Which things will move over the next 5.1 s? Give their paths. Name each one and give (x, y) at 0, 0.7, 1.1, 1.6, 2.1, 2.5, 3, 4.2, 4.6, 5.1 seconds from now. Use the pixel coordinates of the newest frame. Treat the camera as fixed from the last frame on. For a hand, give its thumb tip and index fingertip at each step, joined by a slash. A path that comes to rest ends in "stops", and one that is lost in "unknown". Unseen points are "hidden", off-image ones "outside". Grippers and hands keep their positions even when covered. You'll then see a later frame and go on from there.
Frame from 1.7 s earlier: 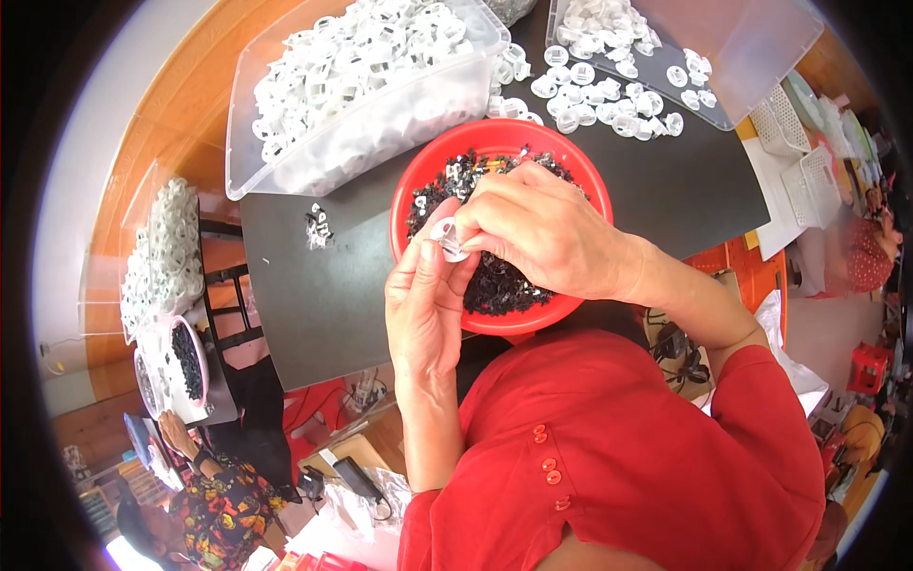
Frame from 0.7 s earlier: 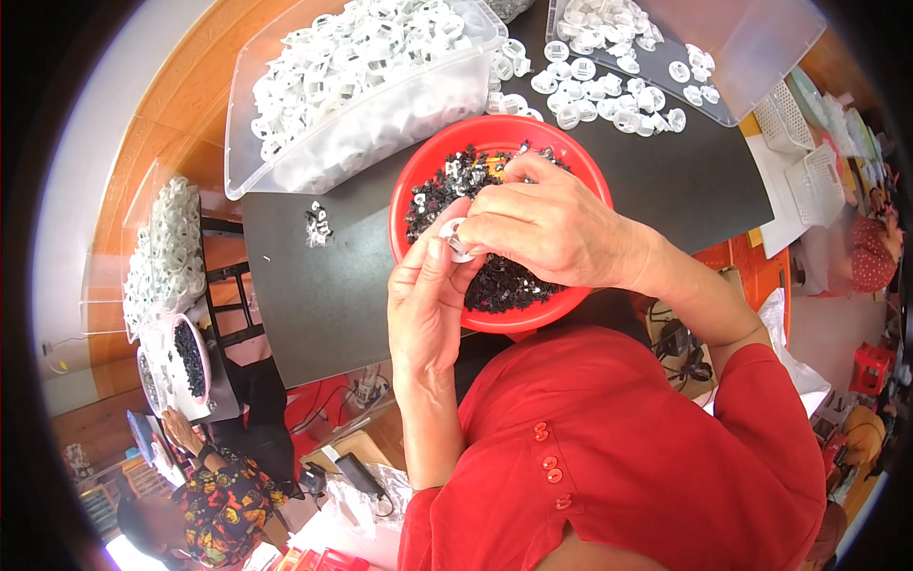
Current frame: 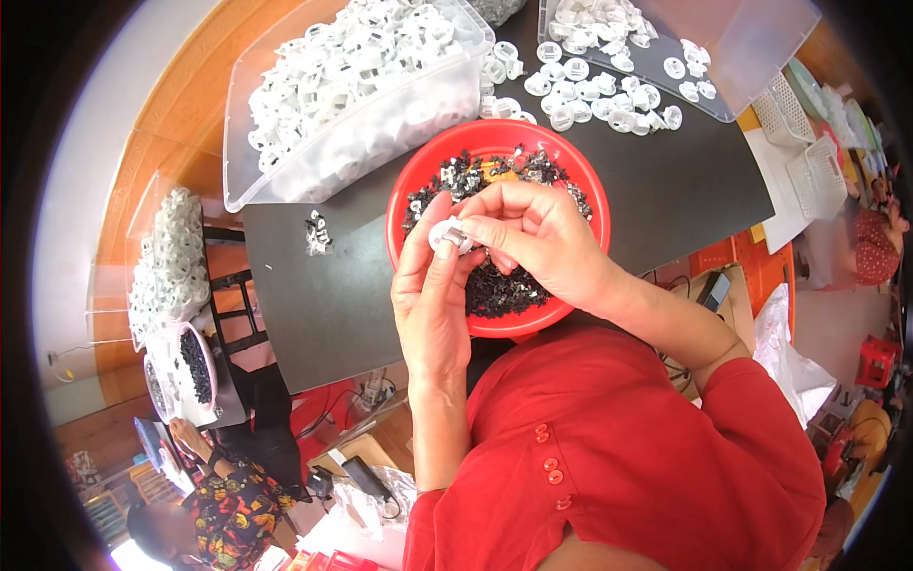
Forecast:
round white plastic housing: (449, 237) (449, 225) (443, 233) (444, 254) (454, 238) (447, 223) (452, 214) (468, 219) (458, 218) (451, 219)
small metal clip: (455, 236) (452, 225) (449, 239) (452, 259) (459, 240) hidden hidden (471, 216) (462, 218) (469, 204)
left hand: (445, 240)/(438, 200) (445, 236)/(433, 196) (436, 244)/(428, 198) (444, 267)/(425, 219) (444, 257)/(432, 206) (449, 244)/(428, 201) (455, 238)/(433, 193) (455, 235)/(443, 194) (447, 237)/(436, 195) (450, 236)/(435, 195)
right hand: (471, 225)/(459, 227) (476, 219)/(463, 214) (476, 236)/(467, 221) (479, 258)/(464, 243) (481, 242)/(482, 228) (471, 242)/(479, 231) (473, 232)/(485, 218) (481, 213)/(487, 209) (481, 224)/(489, 215) (474, 229)/(482, 221)

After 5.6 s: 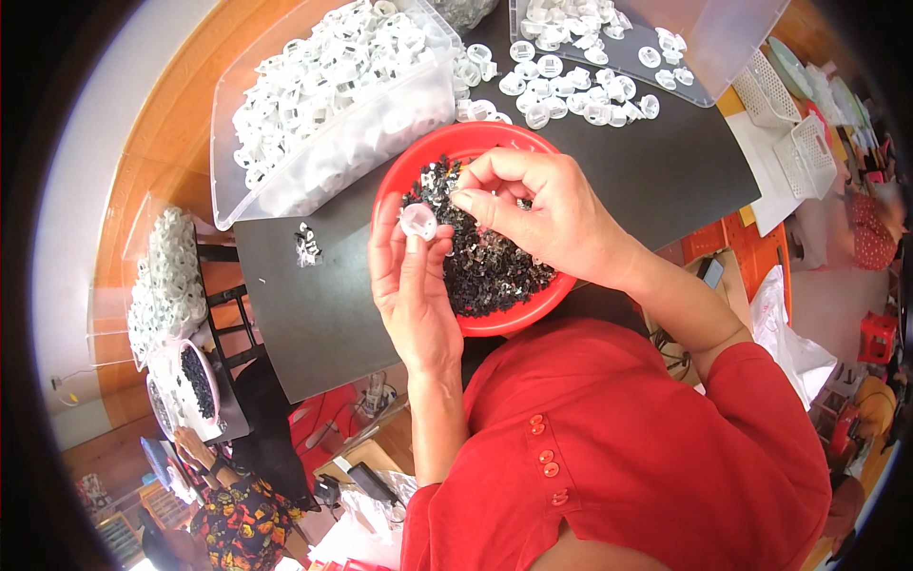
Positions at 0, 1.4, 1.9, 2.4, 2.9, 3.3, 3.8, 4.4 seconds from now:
round white plastic housing: (418, 221) (429, 249) hidden hidden hidden (432, 261) (443, 260) (458, 258)
small metal clip: (454, 193) (452, 229) (459, 235) (455, 244) (462, 240) (465, 248) (479, 227) (467, 237)
left hand: (414, 235)/(396, 200) (446, 236)/(440, 221) (447, 238)/(443, 232) (440, 241)/(441, 238) (453, 249)/(449, 236) (456, 248)/(449, 245) (447, 240)/(448, 243) (443, 235)/(453, 238)
right hand: (471, 200)/(474, 195) (475, 231)/(479, 221) (478, 245)/(486, 238) (474, 254)/(482, 242) (478, 248)/(483, 238) (483, 254)/(490, 246) (492, 229)/(492, 233) (488, 238)/(493, 233)

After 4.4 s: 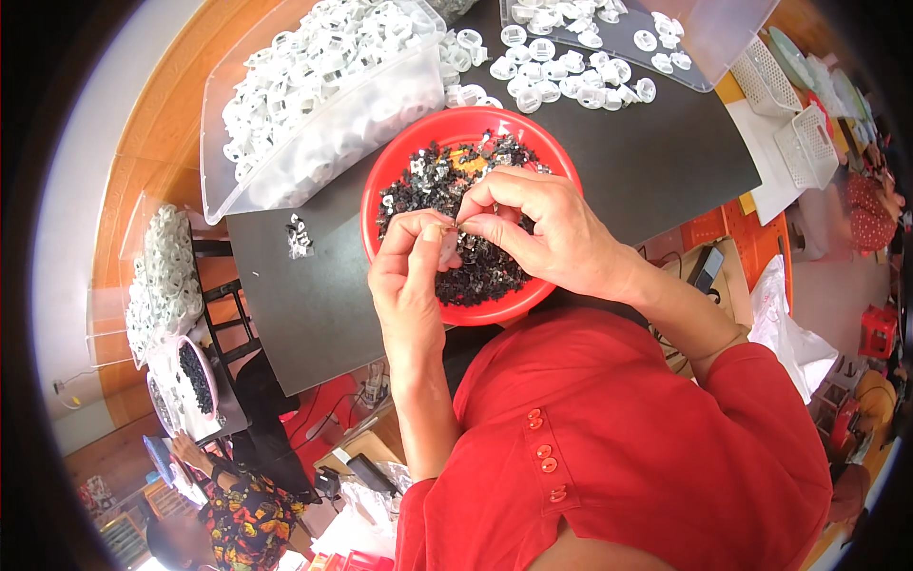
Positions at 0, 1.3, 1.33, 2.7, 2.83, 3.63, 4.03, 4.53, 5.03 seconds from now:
round white plastic housing: (447, 247) (449, 260) (449, 261) (435, 227) (438, 226) (440, 233) (440, 235) (364, 152) (280, 27)
small metal clip: (455, 226) (453, 238) (453, 238) (438, 226) (441, 223) (441, 231) (412, 199) (364, 147) (282, 23)
left hand: (431, 224)/(442, 227) (423, 235)/(444, 240) (426, 235)/(446, 239) (407, 230)/(425, 193) (413, 228)/(428, 192) (417, 235)/(433, 202) (418, 236)/(433, 199) (329, 159)/(354, 114) (284, 30)/(278, 4)
right hand: (476, 226)/(482, 221) (468, 237)/(470, 230) (466, 239)/(470, 232) (464, 233)/(464, 228) (467, 227)/(464, 225) (471, 242)/(458, 233) (471, 237)/(455, 230) (368, 148)/(372, 139) (306, 8)/(298, 8)

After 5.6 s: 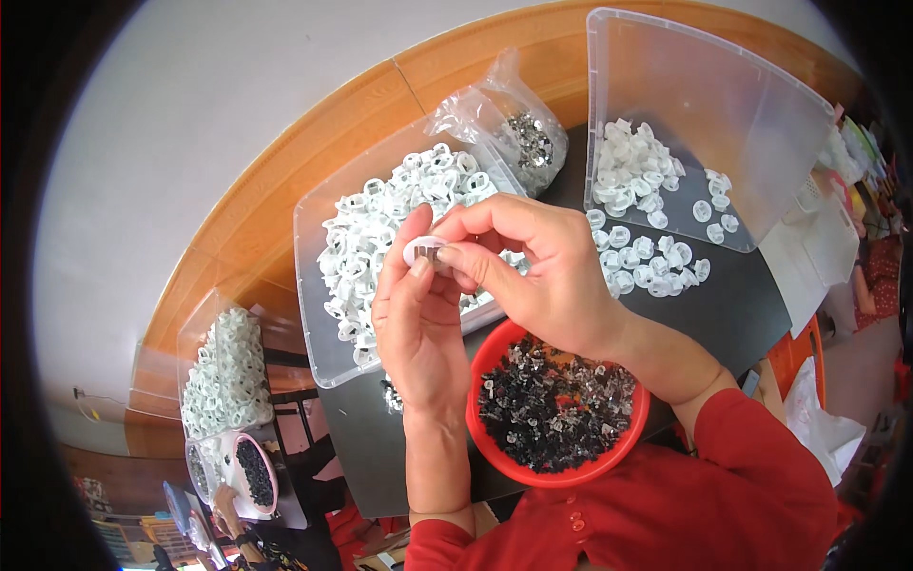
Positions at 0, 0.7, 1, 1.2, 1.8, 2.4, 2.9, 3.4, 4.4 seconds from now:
round white plastic housing: (425, 253) (420, 257) (391, 248) (407, 267) (465, 425) (518, 423) (538, 431) (543, 428) hidden
small metal clip: (427, 254) (428, 260) (392, 249) (411, 271) hidden hidden hidden hidden hidden
left hand: (416, 262)/(421, 215) (406, 263)/(402, 217) (383, 267)/(378, 206) (396, 295)/(392, 213) (458, 431)/(451, 391) (510, 422)/(512, 396) (523, 417)/(534, 409) (525, 410)/(537, 405) (528, 415)/(537, 415)
right hand: (454, 254)/(445, 243) (447, 256)/(443, 243) (521, 261)/(521, 252) (586, 311)/(583, 304) (583, 357)/(585, 351) (551, 357)/(552, 348) (555, 421)/(554, 414) stops

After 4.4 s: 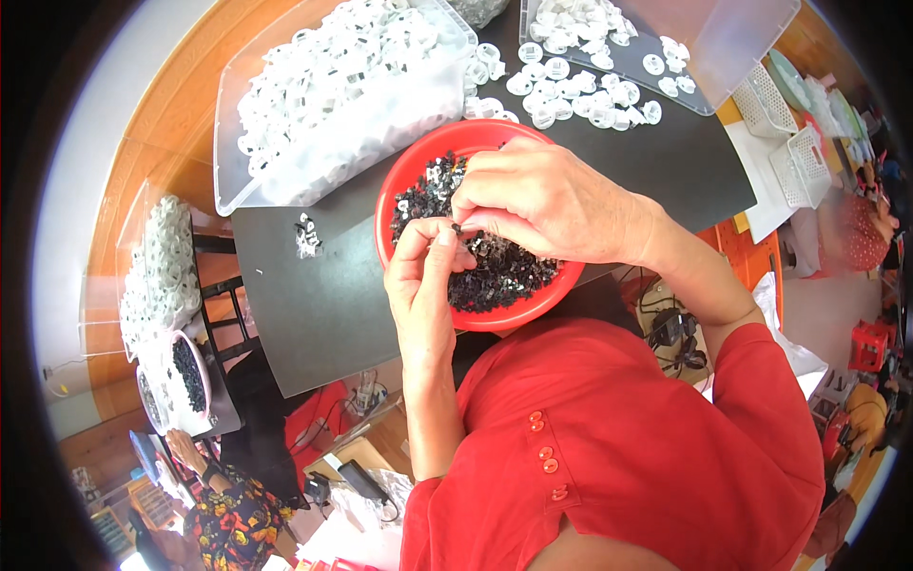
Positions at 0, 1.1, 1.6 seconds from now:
left hand: (442, 228)/(455, 230) (425, 230)/(444, 199) (422, 238)/(434, 209)

